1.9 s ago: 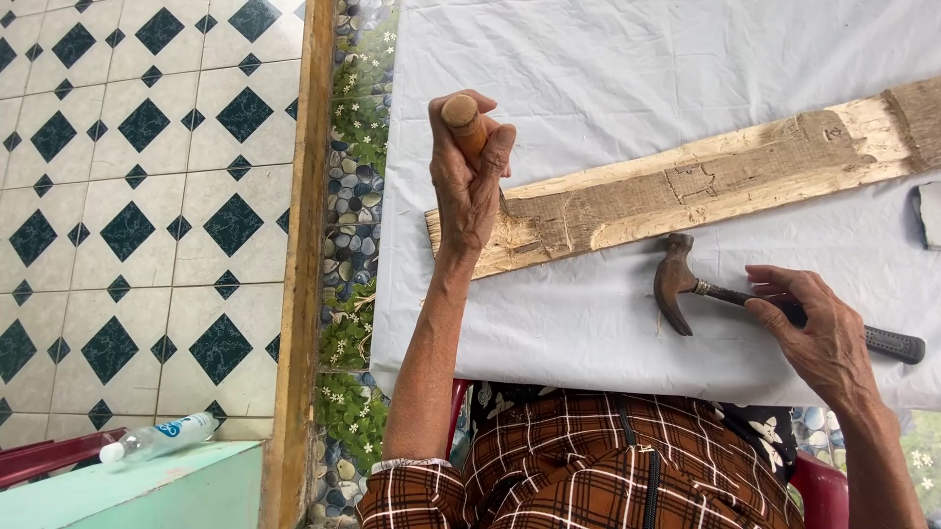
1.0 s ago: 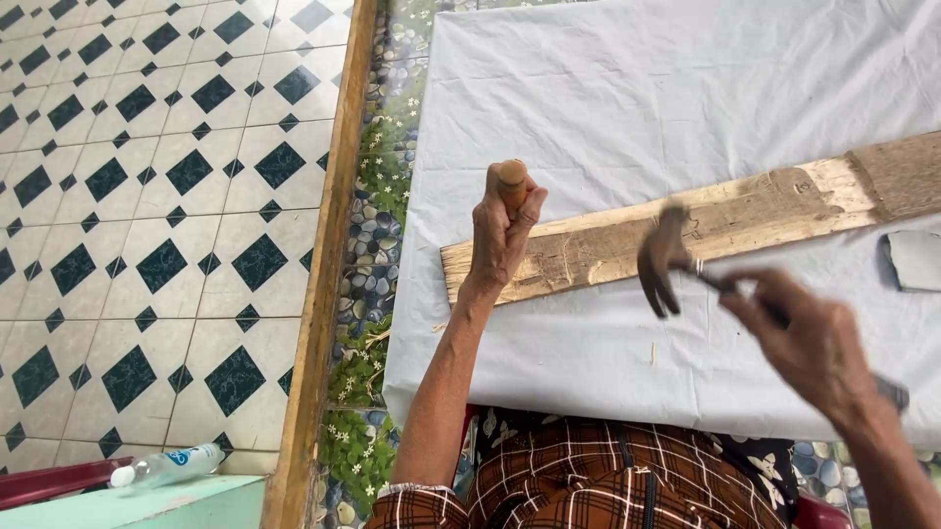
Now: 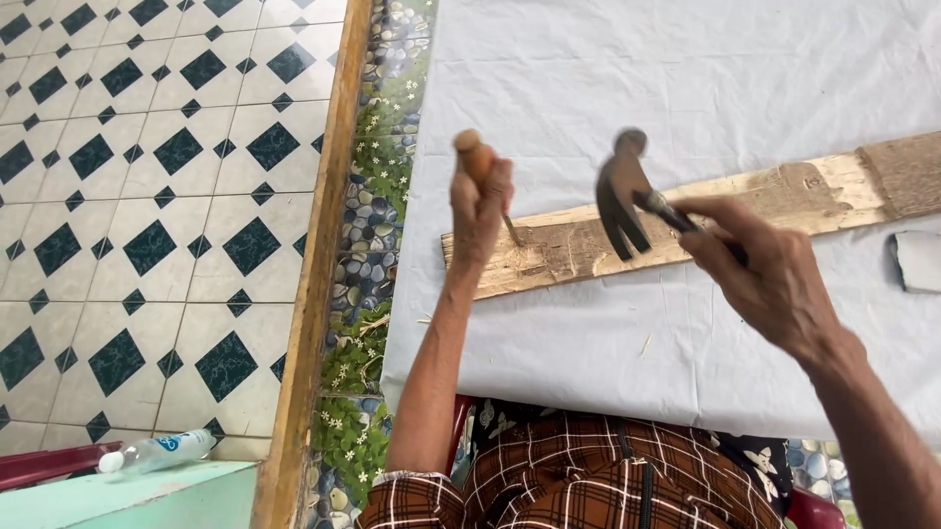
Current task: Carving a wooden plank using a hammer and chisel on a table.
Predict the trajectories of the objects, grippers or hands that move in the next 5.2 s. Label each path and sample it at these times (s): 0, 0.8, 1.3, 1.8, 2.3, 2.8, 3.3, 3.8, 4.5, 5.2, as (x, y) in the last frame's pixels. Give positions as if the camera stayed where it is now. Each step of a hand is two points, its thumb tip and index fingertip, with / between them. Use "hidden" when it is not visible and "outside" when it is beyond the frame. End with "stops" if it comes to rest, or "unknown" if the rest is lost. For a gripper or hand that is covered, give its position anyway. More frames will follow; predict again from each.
wooden-handled chisel: (484, 178) (571, 152) (502, 156) (516, 186) (541, 190) (510, 162) (593, 177) (513, 258) (475, 268) (477, 267)
claw hammer with black grip: (703, 237) (736, 359) (737, 356) (735, 336) (713, 180) (732, 277) (767, 374) (776, 380) (774, 373) (766, 370)
left hand: (502, 166)/(503, 167) (603, 159)/(606, 124) (532, 147)/(519, 140) (548, 178)/(528, 170) (568, 182)/(557, 175) (537, 158)/(526, 147) (622, 176)/(598, 168) (558, 237)/(548, 245) (510, 261)/(505, 238) (509, 260)/(504, 243)
right hand: (698, 238)/(686, 212) (715, 355)/(712, 333) (717, 354)/(714, 331) (718, 342)/(714, 310) (677, 182)/(651, 142) (718, 278)/(712, 241) (737, 371)/(739, 339) (737, 366)/(742, 355) (736, 361)/(740, 352) (735, 356)/(735, 348)

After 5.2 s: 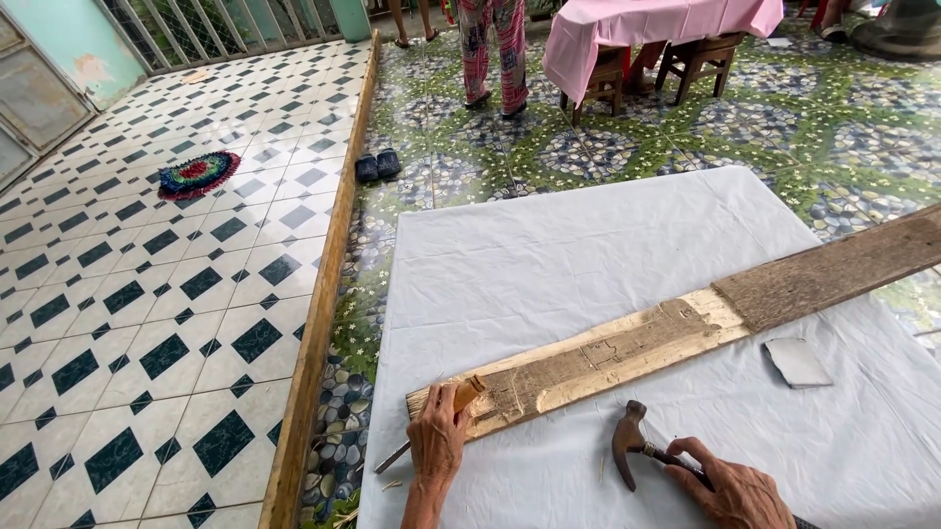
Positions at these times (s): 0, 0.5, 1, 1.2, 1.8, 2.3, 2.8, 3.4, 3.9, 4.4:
wooden-handled chisel: (437, 419) (437, 417) (400, 371) (420, 348) (440, 336) (465, 332) (469, 336) (460, 345) stops
left hand: (465, 409)/(457, 393) (466, 405)/(458, 380) (415, 352)/(410, 350) (428, 334)/(429, 329) (444, 324)/(449, 321) (478, 326)/(476, 326) (486, 330)/(481, 330) (481, 338)/(473, 321) (480, 339)/(473, 334) (479, 341)/(473, 332)
right hand: (670, 466)/(673, 460) (671, 466)/(674, 457) (672, 471)/(677, 450) (672, 473)/(677, 454) (669, 472)/(677, 453) (669, 473)/(675, 452) (668, 473)/(676, 464) (667, 469)/(676, 460) (667, 470)/(674, 462) (665, 471)/(680, 439)

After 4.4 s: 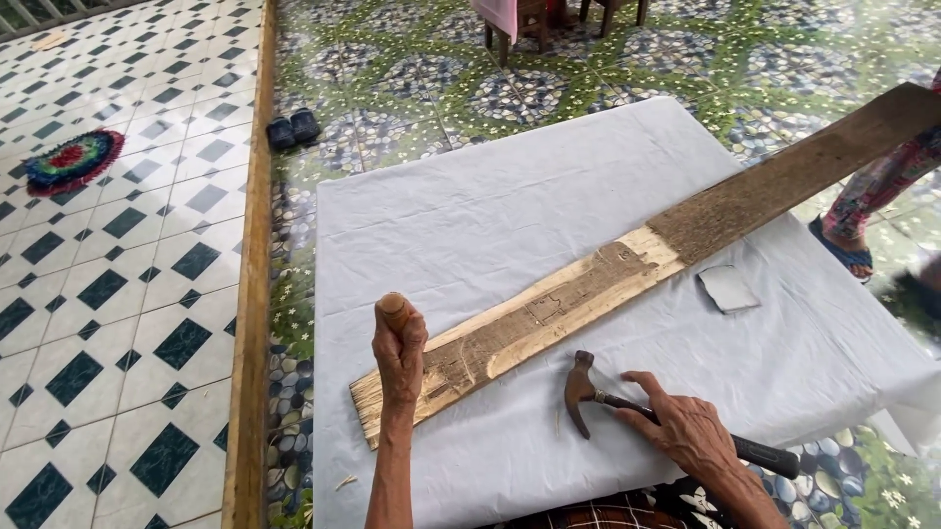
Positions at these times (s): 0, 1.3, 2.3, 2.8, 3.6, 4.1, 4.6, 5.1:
wooden-handled chisel: (400, 328) (371, 315) (379, 316) (393, 307) (429, 305) (386, 307) (350, 317) (355, 312)
left hand: (418, 316)/(410, 308) (380, 299)/(367, 282) (396, 306)/(381, 289) (412, 297)/(404, 297) (446, 295)/(450, 291) (377, 289)/(397, 305) (329, 301)/(355, 304) (346, 289)/(363, 308)

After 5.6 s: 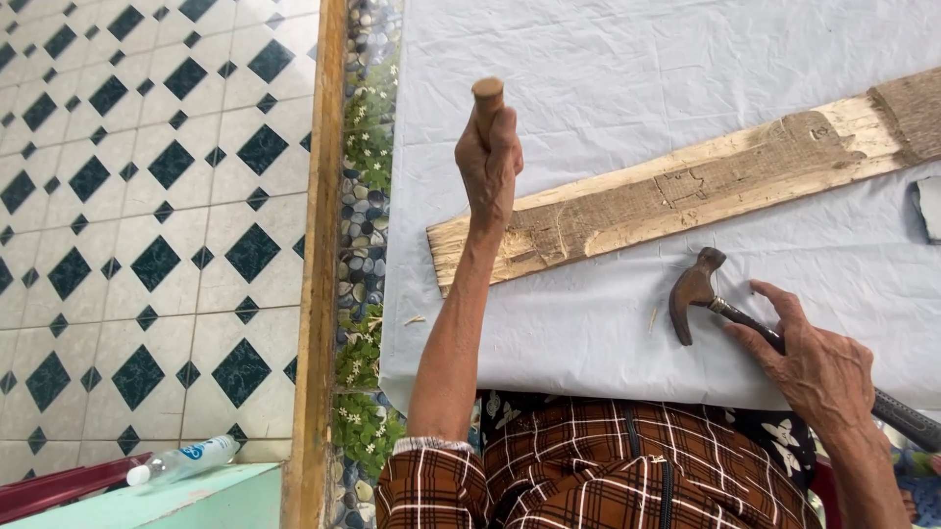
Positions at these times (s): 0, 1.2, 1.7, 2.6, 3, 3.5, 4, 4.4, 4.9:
wooden-handled chisel: (493, 137) (481, 148) (503, 148) (476, 176) (456, 166) (479, 139) (524, 129) (483, 130) (488, 148)
left hand: (510, 117)/(514, 119) (494, 132)/(489, 101) (517, 125)/(514, 164) (472, 146)/(478, 168) (456, 140)/(466, 138) (492, 114)/(492, 132) (551, 104)/(532, 135) (495, 109)/(500, 129) (502, 132)/(505, 111)

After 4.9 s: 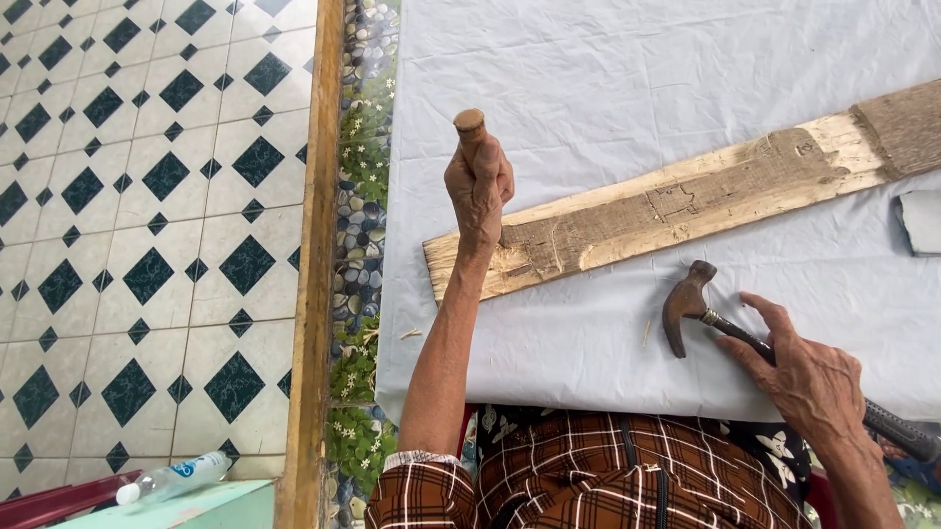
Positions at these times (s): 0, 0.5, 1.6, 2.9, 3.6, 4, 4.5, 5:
wooden-handled chisel: (479, 165) (525, 161) (495, 176) (505, 154) (475, 157) (458, 147) (473, 175) (472, 180)
claw hammer with black grip: (769, 354) (770, 355) (759, 304) (764, 361) (761, 360) (762, 360) (752, 364) (760, 369)
left hand: (493, 149)/(496, 129) (537, 150)/(538, 175) (522, 158)/(515, 164) (521, 137)/(518, 163) (499, 143)/(488, 113) (477, 125)/(479, 141) (494, 154)/(490, 148) (490, 163)/(479, 135)
right hand: (725, 344)/(750, 299) (725, 347)/(750, 299) (732, 315)/(724, 282) (731, 356)/(723, 337) (729, 352)/(721, 330) (729, 350)/(718, 330) (723, 355)/(714, 340) (727, 354)/(717, 341)

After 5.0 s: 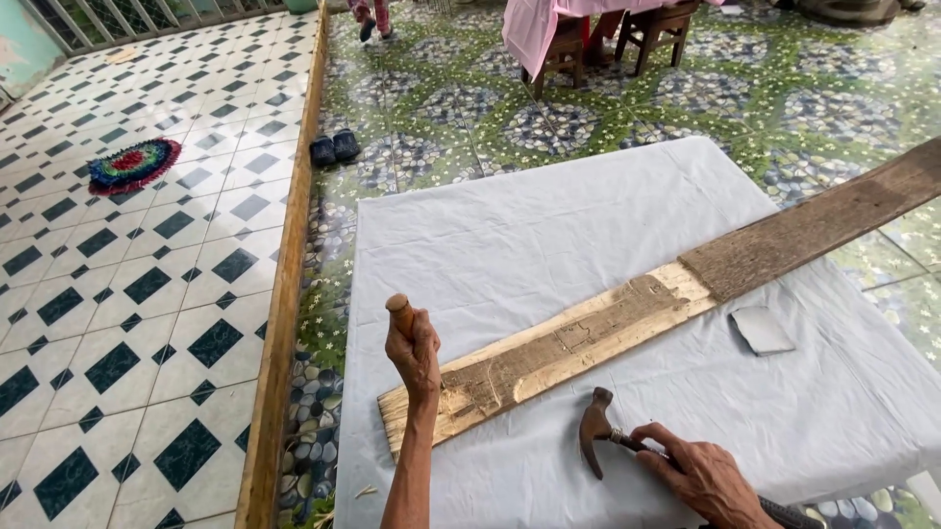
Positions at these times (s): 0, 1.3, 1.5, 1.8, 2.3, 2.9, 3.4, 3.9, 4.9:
wooden-handled chisel: (410, 331) (289, 317) (249, 325) (393, 364) (396, 363) (398, 360) (404, 356) (413, 355) (412, 352)
left hand: (423, 316)/(413, 297) (308, 298)/(303, 307) (270, 308)/(260, 309) (410, 345)/(406, 351) (411, 343)/(402, 334) (412, 341)/(408, 343) (419, 343)/(413, 332) (429, 339)/(420, 354) (426, 337)/(417, 353)
right hand: (641, 453)/(634, 445) (643, 455)/(636, 445) (645, 455)/(639, 447) (644, 453)/(637, 445) (645, 455)/(638, 446) (641, 450)/(642, 442) (644, 447)/(643, 439) (648, 443)/(648, 433) (646, 442)/(645, 429)

